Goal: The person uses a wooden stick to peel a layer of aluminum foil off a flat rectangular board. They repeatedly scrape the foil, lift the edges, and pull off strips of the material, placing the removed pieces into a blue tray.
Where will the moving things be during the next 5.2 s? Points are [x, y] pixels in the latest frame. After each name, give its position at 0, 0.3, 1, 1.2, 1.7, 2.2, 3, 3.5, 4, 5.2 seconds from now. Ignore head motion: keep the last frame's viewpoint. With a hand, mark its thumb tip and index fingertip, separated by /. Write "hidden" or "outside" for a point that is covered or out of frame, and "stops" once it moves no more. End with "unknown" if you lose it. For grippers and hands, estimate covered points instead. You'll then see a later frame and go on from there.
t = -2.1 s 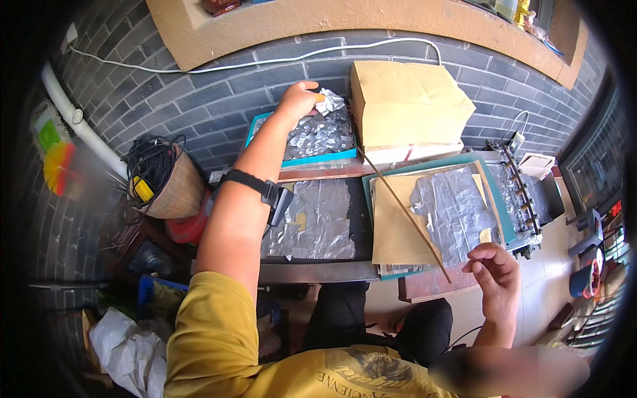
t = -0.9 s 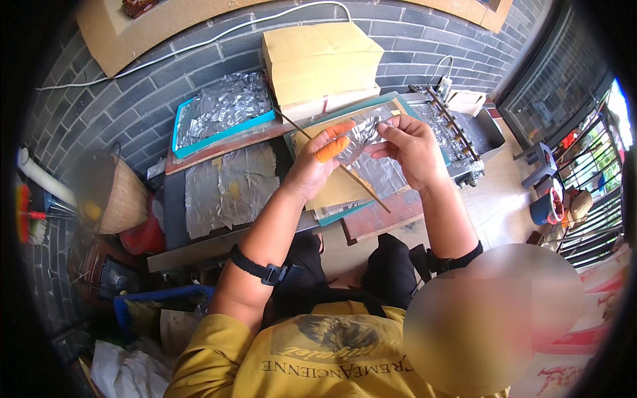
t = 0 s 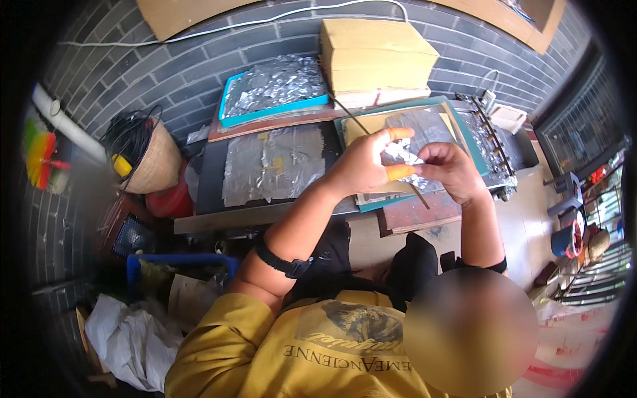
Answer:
crumpled silver foil piece: [403, 154] [396, 154] [388, 149] [380, 162] [286, 158] [280, 161] hidden hidden hidden hidden
small torn silver foil piece: hidden hidden hidden hidden [420, 171] [424, 172] [387, 165] [304, 108] [353, 151] [265, 138]
left hand: [407, 167]/[410, 135] [401, 165]/[401, 133] [393, 153]/[384, 125] [375, 156]/[372, 125] [281, 153]/[275, 132] [275, 145]/[278, 143] [384, 177]/[387, 142] [293, 114]/[291, 90] [349, 160]/[344, 121] [260, 133]/[255, 136]
right hand: [414, 169]/[417, 166] [412, 168]/[411, 163] [401, 176]/[401, 168] [398, 178]/[397, 171] [413, 180]/[413, 172] [418, 181]/[423, 178] [393, 161]/[388, 154] [400, 165]/[398, 155] [361, 166]/[360, 162] [400, 176]/[396, 165]

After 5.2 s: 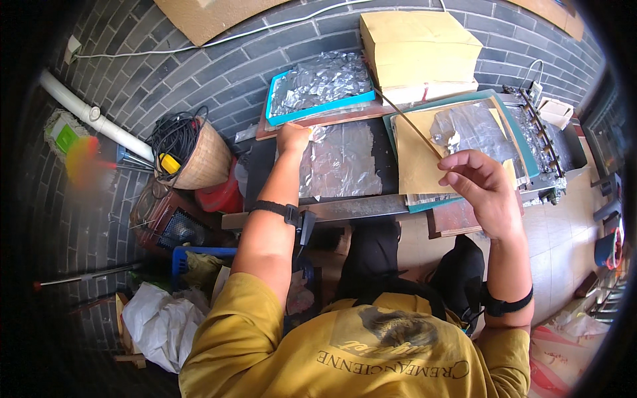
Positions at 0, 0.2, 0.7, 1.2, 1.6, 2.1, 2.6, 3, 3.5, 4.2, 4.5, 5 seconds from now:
long thin wooden stick: [428, 142] [428, 142] [428, 142] [428, 142] [417, 162] [488, 55] [490, 38] [509, 42] [524, 55] [493, 50] stops
small torn silver foil piece: [316, 134] [316, 135] [314, 151] hidden hidden hidden hidden hidden hidden hidden hidden hidden
left hand: [311, 130]/[305, 132] [308, 131]/[303, 135] [309, 124]/[316, 126] [303, 119]/[305, 117] [366, 167]/[356, 148] [339, 125]/[334, 109] [324, 93]/[330, 73] [319, 84]/[321, 70] [325, 75]/[313, 65] [345, 85]/[351, 67] [328, 73]/[335, 55] [345, 75]/[349, 57]
right hand: [450, 177]/[446, 165] [456, 178]/[451, 165] [471, 180]/[466, 168] [493, 196]/[485, 202] [491, 198]/[486, 208] [510, 220]/[502, 204] [525, 194]/[513, 219] [532, 194]/[520, 218] [533, 202]/[520, 220] [527, 199]/[516, 218] stops

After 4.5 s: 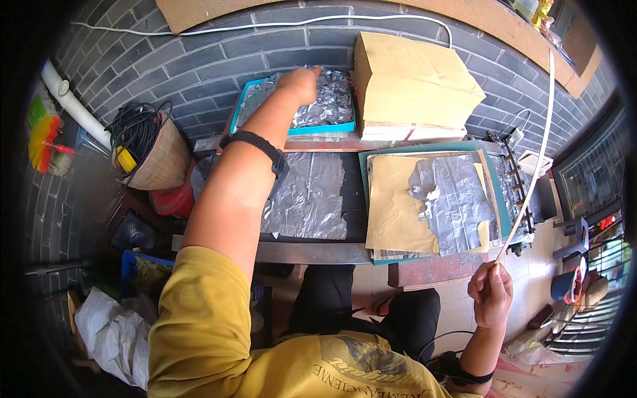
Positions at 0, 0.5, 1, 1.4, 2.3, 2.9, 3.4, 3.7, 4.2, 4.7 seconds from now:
long thin wooden stick: [540, 162] [542, 160] [549, 163] [512, 158] [450, 57] [461, 124] [443, 123] [442, 130] [480, 155] [504, 157]
small crumpled silver foil scrap: hidden hidden [322, 72] [328, 67] [424, 125] [435, 206] [418, 224] [385, 205] hidden hidden
left hand: [306, 90]/[318, 70] [324, 95]/[333, 75] [322, 74]/[319, 61] [323, 64]/[326, 60] [417, 112]/[422, 105] [350, 121]/[344, 88] [411, 228]/[411, 190] [385, 204]/[376, 169] [333, 184]/[319, 162] [346, 172]/[351, 171]
right hand: [498, 264]/[484, 279] [498, 262]/[484, 277] [502, 264]/[486, 282] [481, 263]/[477, 270] [421, 146]/[422, 152] [436, 208]/[433, 210] [427, 222]/[419, 223] [435, 228]/[426, 219] [455, 243]/[448, 240] [483, 245]/[464, 246]

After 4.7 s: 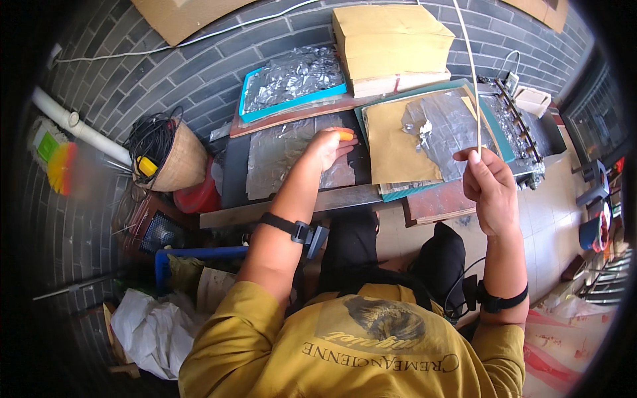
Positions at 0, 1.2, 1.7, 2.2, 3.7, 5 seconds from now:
long thin wooden stick: [473, 75] [488, 91] [496, 125] [504, 128] [492, 126] [492, 126]
left hand: [347, 131]/[352, 130] [269, 119]/[271, 121] [331, 156]/[320, 138] [336, 160]/[322, 141] [321, 178]/[316, 155] [308, 189]/[297, 168]
right hand: [473, 154]/[457, 160] [508, 162]/[495, 158] [508, 179]/[507, 188] [519, 170]/[518, 181] [533, 168]/[539, 177] [528, 182]/[529, 188]

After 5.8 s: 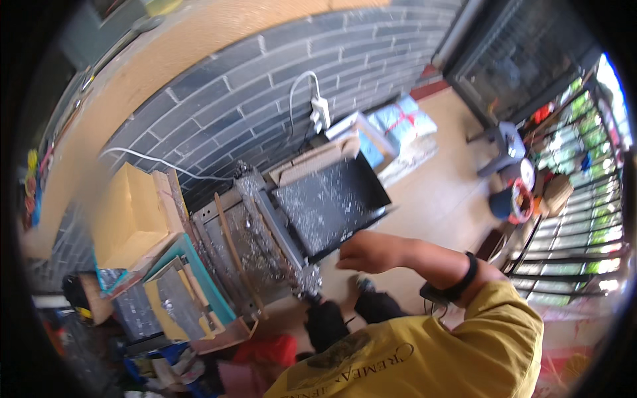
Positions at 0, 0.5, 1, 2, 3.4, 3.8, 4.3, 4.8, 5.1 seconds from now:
left hand: [271, 348]/[256, 344] [282, 340]/[268, 337] [315, 339]/[305, 341] [333, 315]/[345, 317] [313, 306]/[309, 312] [317, 302]/[311, 305] [301, 301]/[305, 309] [314, 303]/[322, 314] [325, 309]/[335, 317]
right hand: [339, 266]/[350, 263] [391, 124]/[396, 125] [324, 116]/[324, 103] [399, 155]/[398, 154] [334, 233]/[324, 232] [336, 229]/[333, 227] [329, 239]/[327, 238] [335, 254]/[336, 254] [369, 280]/[361, 282]

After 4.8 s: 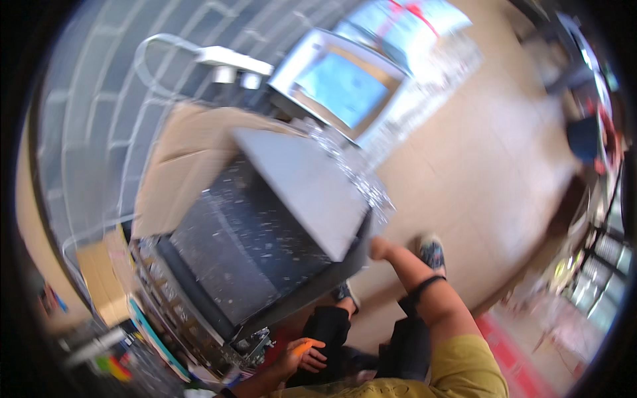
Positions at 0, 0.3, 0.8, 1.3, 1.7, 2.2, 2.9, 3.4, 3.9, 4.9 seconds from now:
red stool with checkered cushion: [304, 374] [304, 374] [304, 374] [302, 367] [321, 354] [328, 359] [310, 371] [310, 351] [291, 333] hidden
left hand: [306, 338]/[322, 345] [322, 343]/[339, 348] [333, 360]/[350, 353] [281, 380]/[264, 382] [290, 370]/[282, 377] [295, 369]/[295, 367] [272, 365]/[270, 364] [248, 351]/[246, 346] [237, 345]/[234, 338] [231, 335]/[229, 327]
right hand: [356, 245]/[359, 241] [380, 312]/[371, 310] [319, 386]/[316, 375] outside/[276, 393] outside outside/[187, 397] outside [185, 397]/[175, 385] outside/[232, 392] [315, 262]/[320, 252]

